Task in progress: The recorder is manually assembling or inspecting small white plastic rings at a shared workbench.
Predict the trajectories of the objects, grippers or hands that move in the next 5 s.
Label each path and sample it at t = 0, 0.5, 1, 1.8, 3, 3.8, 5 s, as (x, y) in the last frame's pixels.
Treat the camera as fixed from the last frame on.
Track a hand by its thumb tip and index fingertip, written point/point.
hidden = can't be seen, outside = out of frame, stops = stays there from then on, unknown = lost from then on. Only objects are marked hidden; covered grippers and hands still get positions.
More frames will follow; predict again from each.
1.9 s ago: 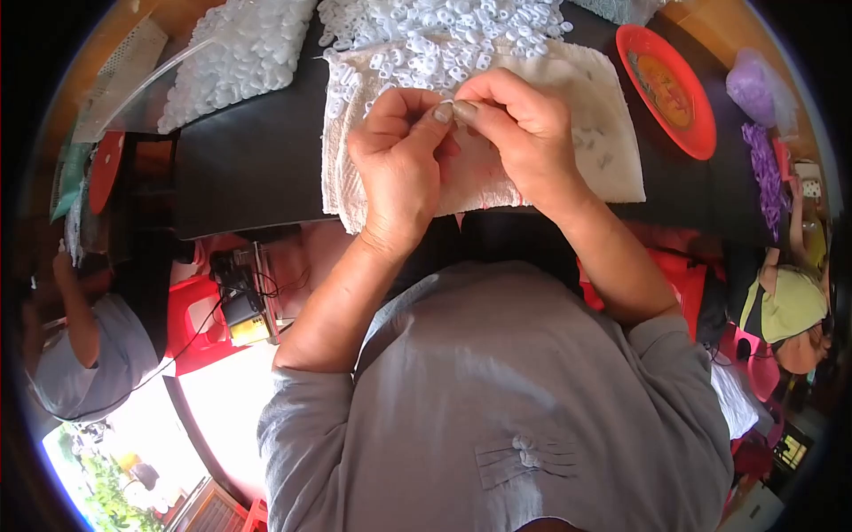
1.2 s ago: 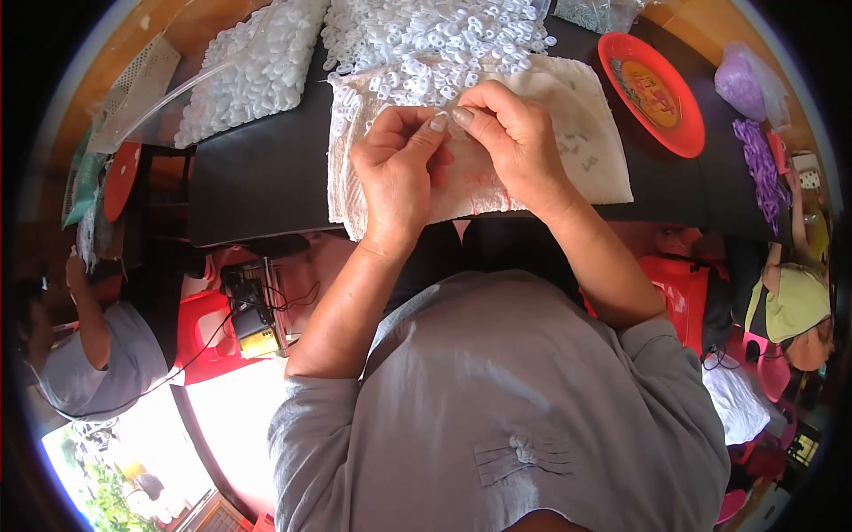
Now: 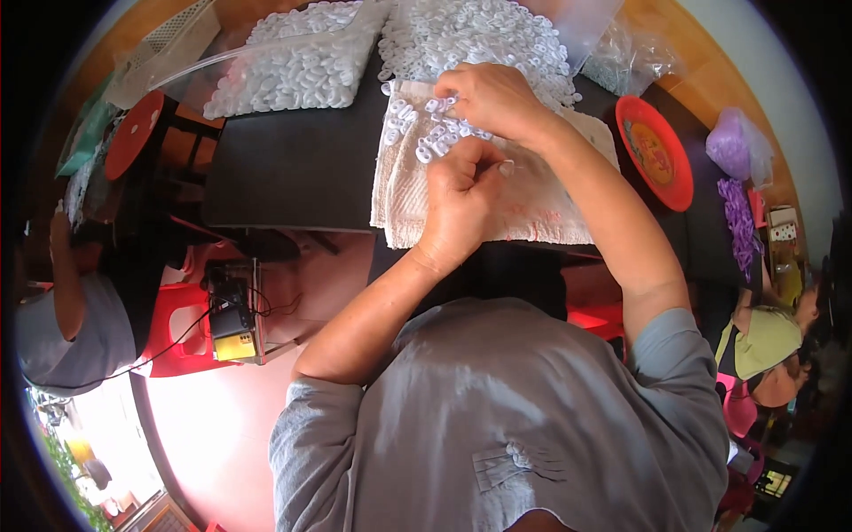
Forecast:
small white plastic ring: (509, 162) (485, 148) (483, 149) (475, 142) (486, 141) (440, 135) (475, 178)
small white plastic ring: hidden (458, 109) (473, 114) (502, 127) (494, 136) (476, 166) (479, 178)
left hand: (505, 168)/(503, 165) (478, 152)/(479, 152) (482, 152)/(479, 155) (466, 140)/(470, 144) (483, 145)/(480, 147) (438, 134)/(433, 135) (480, 195)/(488, 169)
right hand: (461, 105)/(444, 98) (470, 110)/(460, 105) (521, 146)/(512, 134) (511, 128)/(507, 127) (504, 137)/(497, 142) (483, 168)/(489, 167) (490, 179)/(494, 183)

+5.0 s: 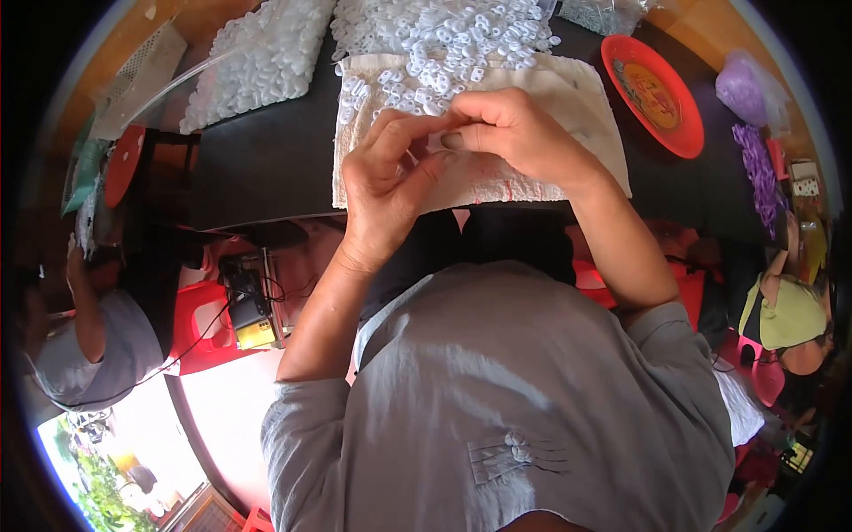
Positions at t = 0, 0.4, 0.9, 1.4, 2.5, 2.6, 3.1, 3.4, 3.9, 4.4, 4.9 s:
small white plastic ring: (435, 141) (464, 154) (471, 171) (475, 162) hidden hidden hidden hidden hidden hidden hidden
small white plastic ring: (439, 140) (467, 152) (473, 170) (477, 161) hidden hidden hidden hidden hidden hidden hidden
left hand: (442, 157)/(444, 129) (465, 171)/(462, 141) (484, 188)/(470, 171) (485, 180)/(470, 153) (529, 145)/(542, 140) (532, 137)/(541, 134) (500, 103)/(501, 103) (497, 101)/(496, 100) (497, 107)/(499, 103) (504, 113)/(504, 115) (499, 108)/(499, 109)
right hand: (453, 139)/(459, 142) (483, 150)/(482, 160) (485, 162)/(479, 176) (492, 135)/(487, 156) (592, 130)/(590, 134) (590, 128)/(588, 134) (531, 117)/(533, 118) (515, 111)/(515, 112) (528, 112)/(529, 109) (527, 123)/(528, 116) (525, 114)/(528, 109)

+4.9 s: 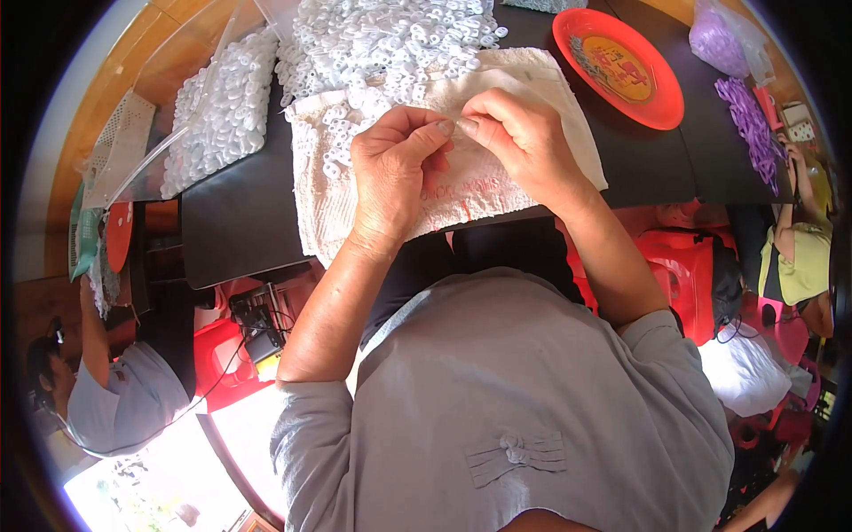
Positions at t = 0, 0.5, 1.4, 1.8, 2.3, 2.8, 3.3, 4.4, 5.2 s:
small white plastic ring: hidden hidden hidden hidden (403, 113) (406, 110) (401, 122) (394, 127) (471, 184)
tiny metal spring: (455, 122) (447, 119) (403, 118) (404, 113) (409, 105) (411, 107) hidden hidden hidden
left hand: (443, 124)/(445, 124) (431, 119)/(438, 123) (357, 153)/(353, 145) (366, 136)/(359, 135) (389, 114)/(395, 114) (399, 116)/(400, 111) (394, 124)/(396, 118) (393, 130)/(392, 132) (456, 195)/(456, 185)
right hand: (473, 123)/(476, 117) (467, 121)/(457, 111) (419, 122)/(417, 117) (422, 116)/(419, 111) (421, 107)/(414, 109) (427, 108)/(424, 110) (414, 120)/(412, 122) (409, 127)/(405, 129) (348, 142)/(346, 143)

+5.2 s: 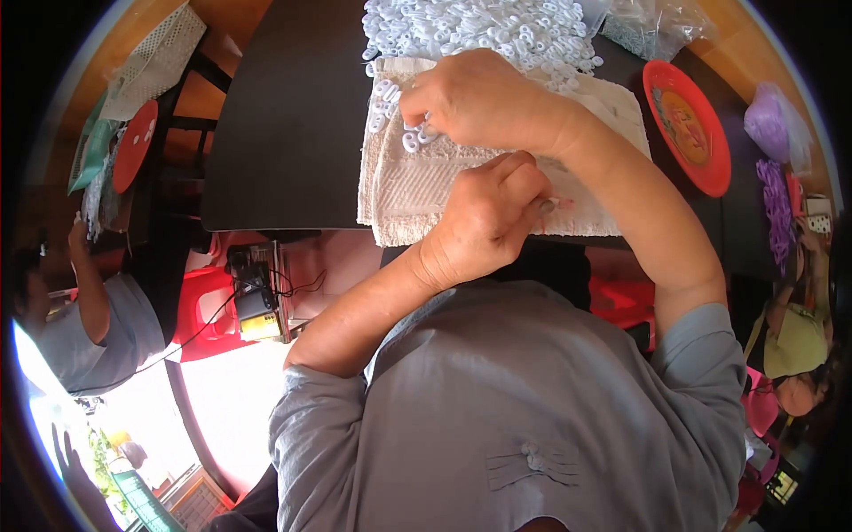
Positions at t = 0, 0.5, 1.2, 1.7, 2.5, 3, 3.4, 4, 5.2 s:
small white plastic ring: (554, 201) (537, 188) (475, 130) (472, 122) (485, 118) (488, 122) (488, 120) (488, 130) (493, 155)
small white plastic ring: hidden (471, 104) (489, 107) (504, 110) (495, 111) (492, 114) (492, 114) (490, 124) (495, 153)
left hand: (534, 207)/(540, 198) (527, 199)/(532, 188) (476, 134)/(478, 136) (475, 126)/(475, 130) (487, 123)/(487, 126) (493, 127)/(487, 132) (488, 129)/(485, 133) (495, 136)/(489, 145) (478, 182)/(479, 149)
right hand: (433, 119)/(429, 119) (485, 110)/(486, 101) (521, 140)/(526, 133) (521, 113)/(516, 112) (517, 114)/(507, 110) (515, 116)/(508, 122) (511, 117)/(506, 128) (508, 125)/(504, 134) (500, 157)/(512, 165)

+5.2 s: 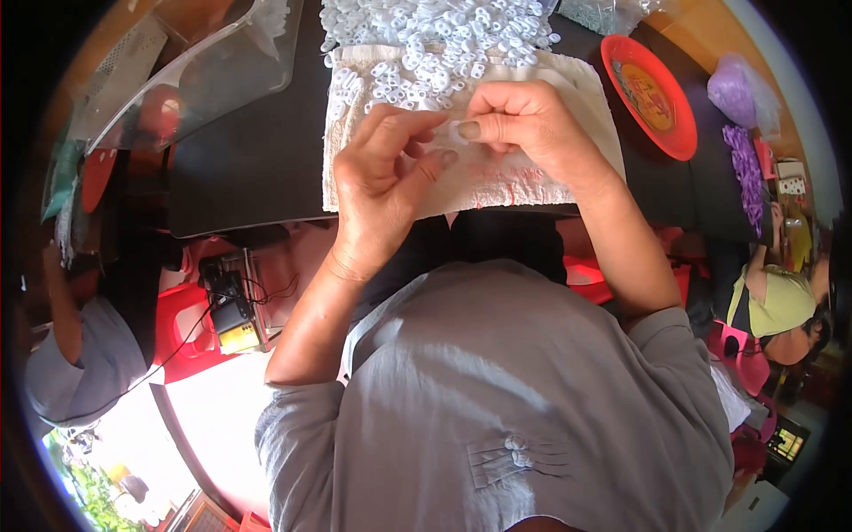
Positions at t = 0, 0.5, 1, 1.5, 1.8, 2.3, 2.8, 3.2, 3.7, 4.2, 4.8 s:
small white plastic ring: (457, 132) (459, 162) outside (319, 2) hidden hidden hidden hidden hidden hidden hidden
small white plastic ring: (458, 130) (460, 161) outside (319, 2) hidden hidden hidden hidden hidden hidden hidden
tiny metal spring: hidden hidden hidden hidden hidden (510, 111) (429, 134) (438, 82) (445, 71) (447, 82) (443, 91)
left hand: (443, 156)/(442, 123) (475, 174)/(461, 154) unknown
right hand: (464, 130)/(476, 138) (475, 149)/(474, 165) (603, 107)/(593, 116) (580, 120)/(576, 128) (571, 109)/(567, 114) (522, 114)/(514, 96) (455, 123)/(446, 116) (453, 84)/(450, 78) (463, 80)/(460, 75) (458, 84)/(453, 86) (460, 89)/(459, 88)

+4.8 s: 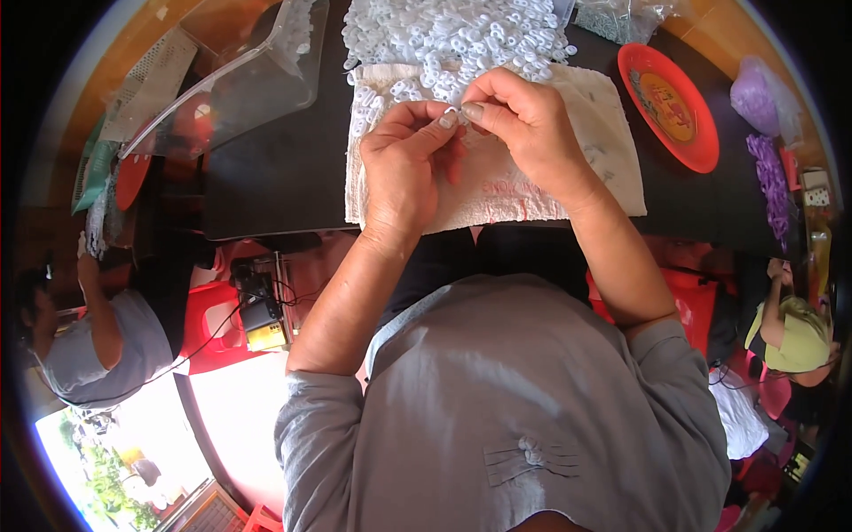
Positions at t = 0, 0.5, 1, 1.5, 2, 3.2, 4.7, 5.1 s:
small white plastic ring: (453, 112) (451, 118) (457, 120) (451, 121) (447, 122) (477, 191) (440, 142) (461, 119)
left hand: (446, 116)/(448, 113) (449, 121)/(447, 122) (446, 122)/(447, 116) (447, 123)/(448, 127) (447, 128)/(447, 132) (472, 198)/(466, 192) (435, 149)/(440, 150) (454, 122)/(458, 124)
right hand: (475, 107)/(474, 106) (469, 119)/(468, 118) (474, 114)/(470, 116) (467, 120)/(464, 120) (463, 122)/(457, 120) (406, 140)/(411, 135) (483, 124)/(482, 120) (495, 108)/(488, 106)

